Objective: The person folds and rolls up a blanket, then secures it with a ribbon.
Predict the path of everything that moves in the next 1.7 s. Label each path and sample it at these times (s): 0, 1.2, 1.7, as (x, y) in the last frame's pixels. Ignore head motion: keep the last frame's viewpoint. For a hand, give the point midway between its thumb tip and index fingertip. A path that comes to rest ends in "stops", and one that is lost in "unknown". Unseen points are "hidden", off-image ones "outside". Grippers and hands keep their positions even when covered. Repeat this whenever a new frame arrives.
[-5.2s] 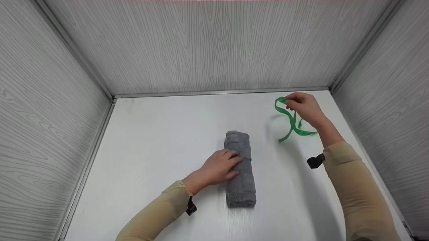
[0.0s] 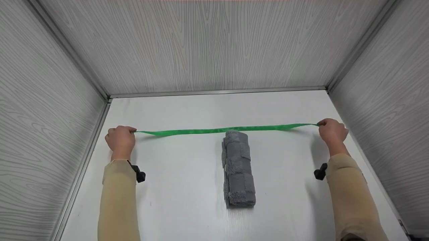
left hand: (130, 128) (121, 131) (125, 122)

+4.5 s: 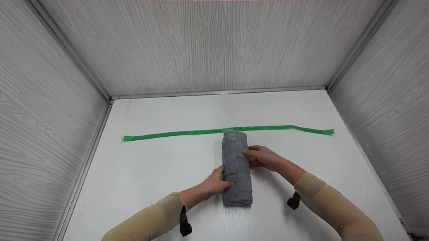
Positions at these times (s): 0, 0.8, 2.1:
rolled gray blanket: (237, 167) (238, 166) (234, 126)
left hand: (228, 170) (227, 173) (224, 134)
right hand: (242, 147) (236, 143) (237, 113)

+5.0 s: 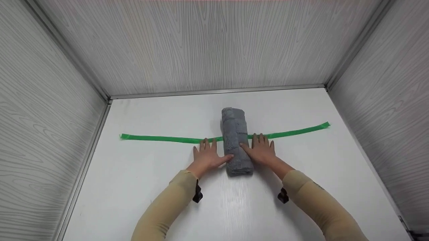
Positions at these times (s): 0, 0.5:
rolled gray blanket: (237, 141) (236, 150)

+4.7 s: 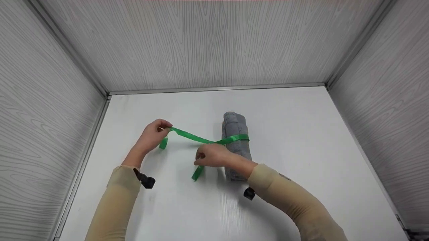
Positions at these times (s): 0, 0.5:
right hand: (194, 158) (212, 130)

